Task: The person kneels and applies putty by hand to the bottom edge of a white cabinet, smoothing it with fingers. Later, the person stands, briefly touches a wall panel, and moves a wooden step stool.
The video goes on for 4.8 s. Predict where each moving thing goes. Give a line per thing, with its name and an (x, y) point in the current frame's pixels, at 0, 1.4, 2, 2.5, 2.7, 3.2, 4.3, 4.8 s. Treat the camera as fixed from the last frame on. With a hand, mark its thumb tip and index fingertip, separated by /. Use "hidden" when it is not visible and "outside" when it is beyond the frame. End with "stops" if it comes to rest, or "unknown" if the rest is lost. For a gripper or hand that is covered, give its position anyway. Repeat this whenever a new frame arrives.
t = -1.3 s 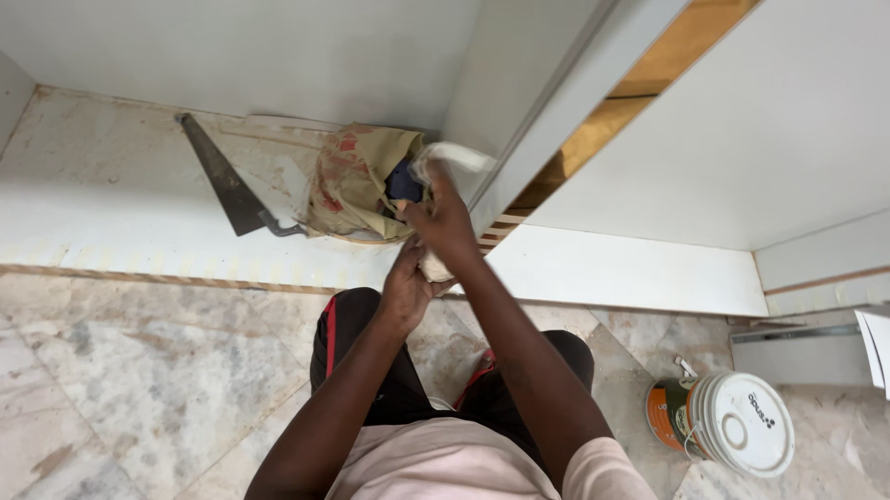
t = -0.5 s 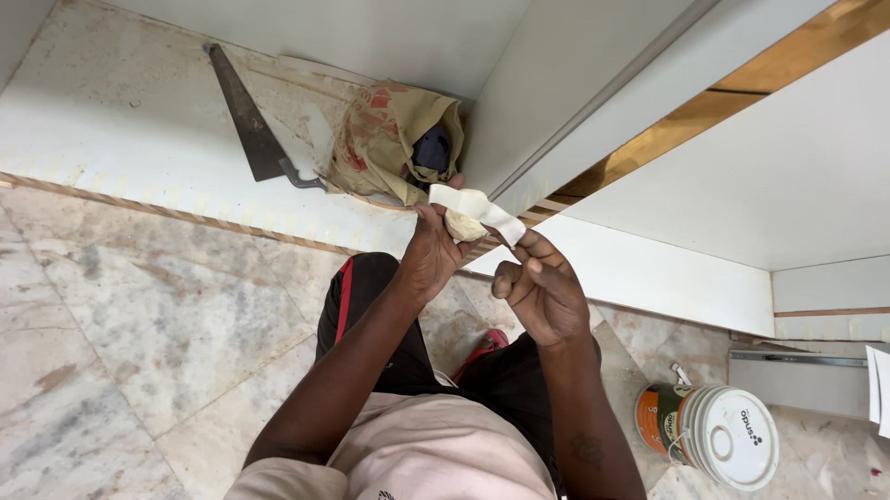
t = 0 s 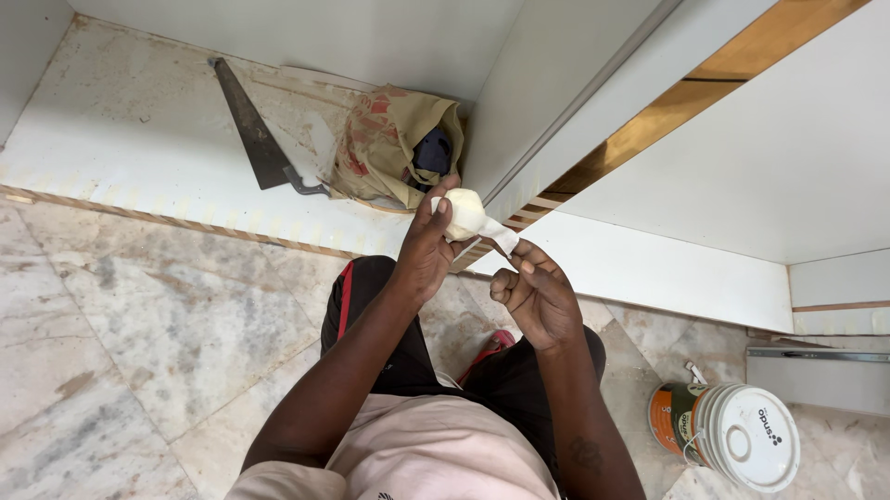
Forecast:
cream ball of masking tape: (462, 212) (561, 281) (534, 266) (532, 266) (537, 265) (538, 266) (505, 255) (471, 233)
strip of masking tape: hidden hidden hidden (543, 194) (545, 194) (546, 194) (561, 219) (525, 212)
left hand: (439, 202)/(453, 181) (559, 295)/(568, 270) (530, 229)/(543, 241) (529, 230)/(539, 245) (534, 229)/(544, 244) (533, 230)/(545, 246) (495, 233)/(504, 223) (465, 221)/(465, 204)
right hand: (527, 264)/(518, 249) (597, 267)/(558, 252) (576, 209)/(566, 192) (547, 190)/(544, 180) (546, 192)/(544, 183) (549, 192)/(546, 183) (550, 218)/(553, 216) (510, 246)/(519, 230)

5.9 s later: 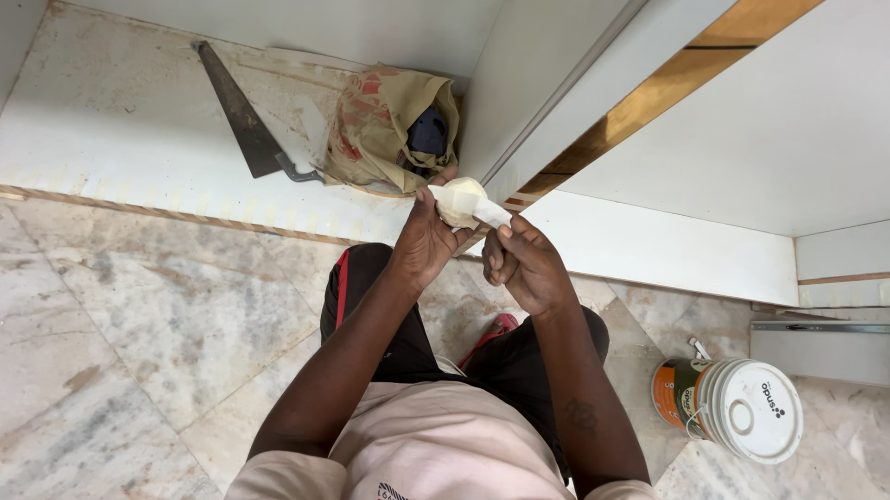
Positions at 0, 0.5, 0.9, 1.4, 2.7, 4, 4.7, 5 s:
cream ball of masking tape: (460, 201) (457, 199) (474, 209) (473, 199) (491, 263) (516, 264) (525, 256) (525, 255)
strip of masking tape: (471, 206) (481, 226) (492, 230) (495, 234) hidden hidden hidden hidden
left hand: (415, 189)/(454, 171) (454, 198)/(447, 170) (450, 195)/(467, 182) (457, 190)/(461, 172) (476, 218)/(505, 229) (507, 220)/(525, 242) (514, 214)/(530, 232) (514, 213)/(530, 231)
right hand: (505, 225)/(492, 229) (513, 241)/(498, 248) (512, 230)/(501, 243) (518, 246)/(500, 257) (492, 286)/(506, 255) (529, 185)/(524, 174) (530, 185)/(529, 177) (535, 183)/(532, 176)

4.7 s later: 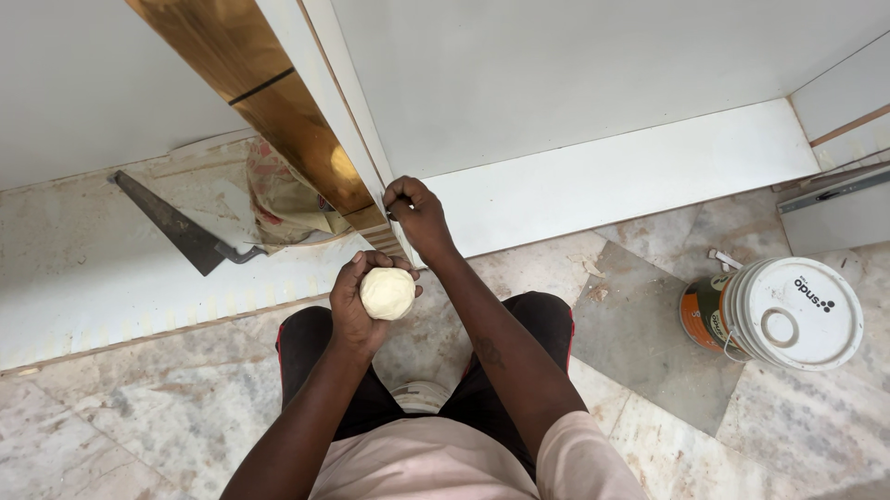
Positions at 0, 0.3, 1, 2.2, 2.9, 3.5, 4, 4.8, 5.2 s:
cream ball of masking tape: (388, 293) (388, 292) (375, 281) (283, 282) (236, 295) (256, 286) (272, 279) (326, 295) (374, 305)
strip of masking tape: hidden (390, 206) (393, 227) (357, 252) (264, 249) (280, 302) (312, 288) hidden hidden
left hand: (357, 256)/(386, 265) (356, 256)/(385, 265) (347, 263)/(371, 249) (265, 287)/(267, 252) (178, 305)/(221, 265) (208, 303)/(247, 255) (229, 285)/(254, 251) (279, 277)/(311, 254) (338, 278)/(374, 275)
right hand: (394, 204)/(387, 197) (395, 201)/(390, 195) (427, 210)/(426, 208) (347, 289)/(345, 264) (299, 272)/(287, 258) (315, 313)/(299, 299) (341, 280)/(341, 286) (334, 319)/(345, 269) (364, 309)/(379, 284)

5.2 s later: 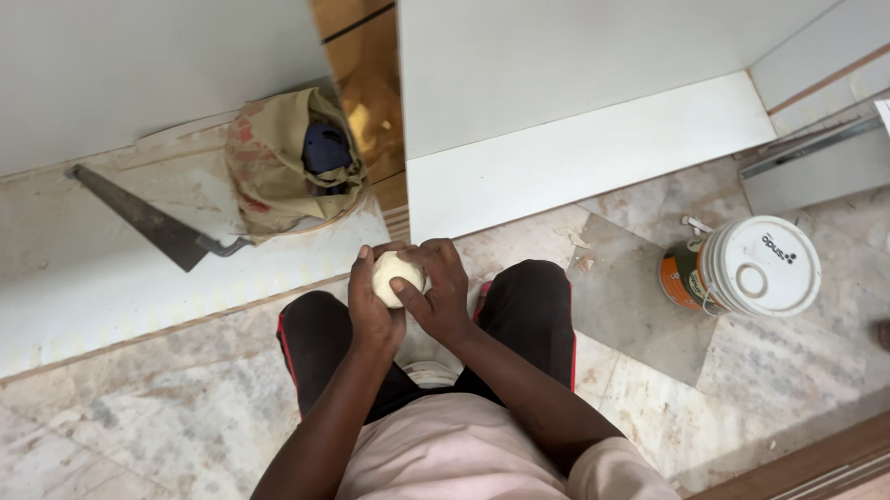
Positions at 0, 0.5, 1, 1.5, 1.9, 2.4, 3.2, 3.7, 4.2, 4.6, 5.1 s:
cream ball of masking tape: (398, 278) (414, 253) (409, 270) (406, 271) (411, 272) hidden hidden (400, 244) (393, 305) (385, 311) (354, 316)
strip of masking tape: hidden hidden hidden (404, 200) (417, 187) hidden hidden (412, 197) (410, 199) (420, 202) (391, 227)
left hand: (358, 254)/(392, 249) (392, 233)/(415, 229) (400, 249)/(414, 237) (389, 243)/(416, 241) (395, 244)/(418, 244) (468, 177)/(471, 162) (464, 177)/(472, 157) (420, 248)/(409, 218) (379, 284)/(387, 275) (370, 300)/(377, 274) (339, 305)/(344, 285)
right hand: (392, 281)/(403, 256) (436, 200)/(425, 189) (406, 195)/(398, 181) (404, 194)/(400, 188) (407, 185)/(405, 176) (410, 174)/(391, 169) (409, 176)/(399, 172) (406, 186)/(402, 179) (426, 194)/(424, 198) (432, 202)/(442, 177) (404, 249)/(404, 245)

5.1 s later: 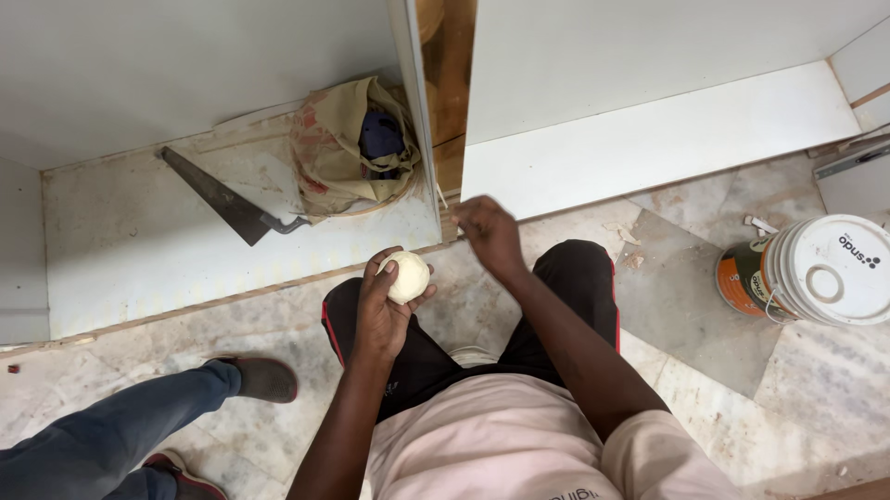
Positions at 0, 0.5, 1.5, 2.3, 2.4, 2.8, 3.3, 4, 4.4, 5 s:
cream ball of masking tape: (405, 276) (363, 284) (369, 260) (380, 247) (393, 250) (386, 241) (405, 270) (436, 283) (449, 264) (472, 258)
strip of masking tape: (442, 199) (362, 171) (396, 268) (406, 267) (407, 271) (410, 262) hidden hidden hidden hidden
left hand: (392, 264)/(397, 248) (339, 277)/(351, 257) (349, 255)/(354, 236) (346, 240)/(366, 225) (364, 244)/(377, 228) (369, 235)/(371, 222) (365, 244)/(404, 241) (409, 246)/(441, 249) (420, 241)/(450, 239) (455, 235)/(470, 232)
right hand: (454, 220)/(453, 216) (345, 230)/(350, 186) (417, 267)/(411, 273) (437, 265)/(430, 258) (429, 266)/(428, 262) (432, 263)/(439, 263) (420, 293)/(424, 245) (446, 266)/(443, 253) (476, 197)/(471, 186) (457, 180)/(452, 171)

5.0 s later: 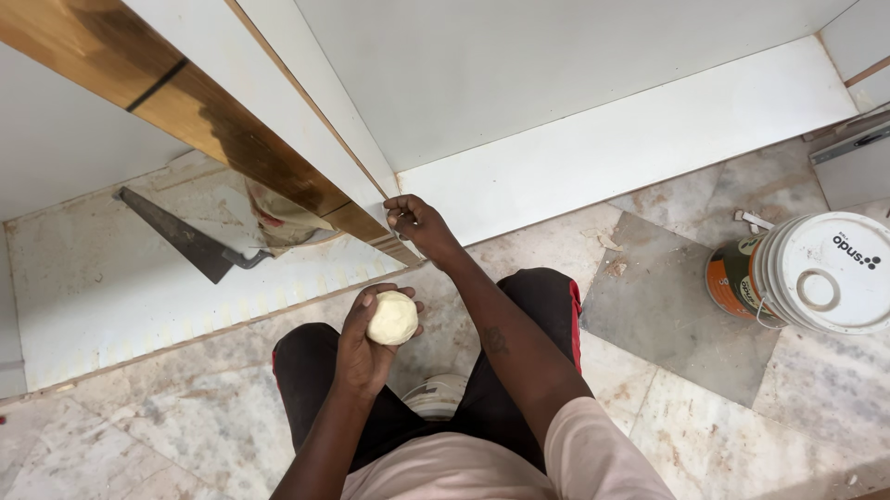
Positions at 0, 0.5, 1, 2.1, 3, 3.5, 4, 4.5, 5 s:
cream ball of masking tape: (392, 318) (407, 311) (388, 310) (355, 322) (348, 313) (338, 316) (344, 325) (348, 322) (337, 320)
strip of masking tape: hidden (395, 230) (401, 219) (389, 235) (331, 268) (293, 278) (331, 313) (367, 330) (363, 332)
left hand: (368, 297)/(391, 288) (385, 289)/(406, 282) (364, 290)/(387, 281) (328, 312)/(350, 297) (325, 307)/(338, 291) (285, 317)/(332, 290) (299, 321)/(344, 298) (328, 311)/(339, 298) (318, 307)/(319, 299)
right hand: (389, 219)/(386, 207) (388, 218)/(387, 212) (409, 208)/(405, 208) (408, 232)/(422, 227) (325, 279)/(334, 250) (314, 278)/(322, 283) (352, 311)/(354, 316) (371, 324)/(372, 329) (373, 337)/(378, 339)

